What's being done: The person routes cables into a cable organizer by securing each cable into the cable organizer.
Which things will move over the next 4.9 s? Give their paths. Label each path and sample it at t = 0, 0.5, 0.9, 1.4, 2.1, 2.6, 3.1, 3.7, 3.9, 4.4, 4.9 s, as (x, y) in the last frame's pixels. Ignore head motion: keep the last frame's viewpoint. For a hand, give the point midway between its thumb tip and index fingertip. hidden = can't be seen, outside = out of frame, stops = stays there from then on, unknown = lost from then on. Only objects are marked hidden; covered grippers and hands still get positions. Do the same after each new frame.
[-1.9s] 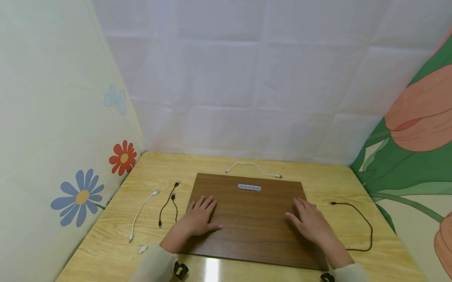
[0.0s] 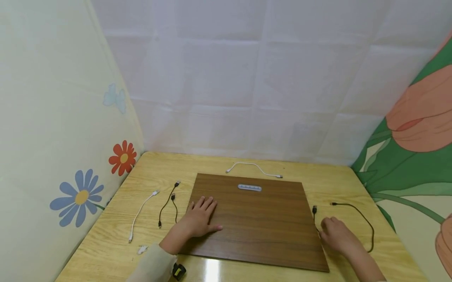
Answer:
long black USB cable: (369, 251) (369, 252) (373, 248) (370, 236) (355, 241) (343, 240) (332, 238) (323, 240) (322, 240) (315, 238) (311, 240)
right hand: (325, 232) (328, 235) (331, 223) (329, 214) (311, 211) (297, 210) (284, 210) (273, 214) (271, 215) (268, 215) (265, 222)

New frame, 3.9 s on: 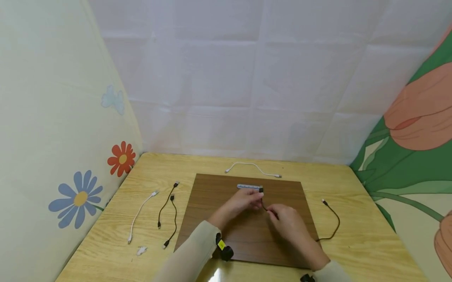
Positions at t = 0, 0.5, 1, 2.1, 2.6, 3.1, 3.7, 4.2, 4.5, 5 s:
long black USB cable: (321, 239) (314, 237) (311, 239) (308, 237) (309, 238) (306, 235) (309, 237) stops
left hand: (266, 199) (263, 192) (258, 187) stops
right hand: (270, 214) (267, 215) (264, 222) (263, 221) (264, 220) (261, 220) (263, 220) (266, 221) (269, 222) (271, 226)

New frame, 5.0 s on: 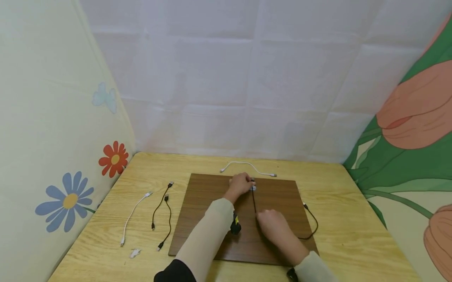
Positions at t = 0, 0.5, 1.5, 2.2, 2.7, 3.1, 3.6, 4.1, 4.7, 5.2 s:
long black USB cable: (301, 238) (304, 239) (306, 237) (256, 223) stops
white USB cable: (249, 164) (249, 164) (249, 164) (249, 164) (249, 164) (249, 164) (245, 165) (242, 167) (242, 171) (242, 172)
left hand: (255, 184) (255, 184) (254, 184) (228, 170) (224, 173) (222, 172) (222, 173) (228, 174) (234, 183) (238, 183)
right hand: (266, 225) (262, 227) (258, 227) stops

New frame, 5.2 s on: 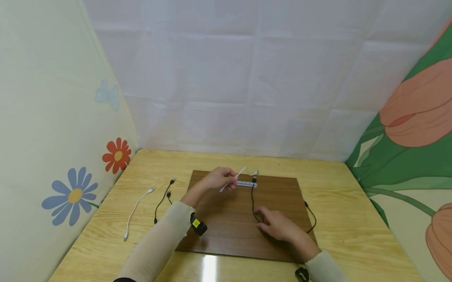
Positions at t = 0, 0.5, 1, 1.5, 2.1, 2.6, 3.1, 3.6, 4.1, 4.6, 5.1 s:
white USB cable: (243, 169) (241, 167) (242, 168) (250, 178) (253, 195) (250, 200) (246, 205) (246, 207) (247, 209) stops
left hand: (239, 180) (239, 178) (241, 179) (248, 189) (248, 218) (247, 230) (245, 231) (247, 231) (248, 232) stops
right hand: (259, 222) (263, 203) (255, 194) (249, 188) (261, 173) (258, 175) (254, 177) (253, 179) stops

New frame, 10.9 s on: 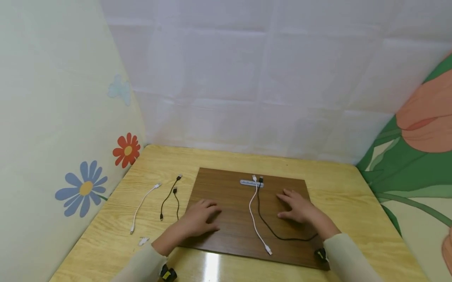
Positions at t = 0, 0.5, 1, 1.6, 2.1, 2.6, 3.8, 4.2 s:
short black USB cable: (177, 214) (177, 214) (177, 214) (178, 215) (178, 214) (177, 212) (183, 192) (193, 190)
left hand: (222, 220) (199, 208) (181, 209) (177, 215) (176, 213) (176, 210) (186, 191) (198, 189)

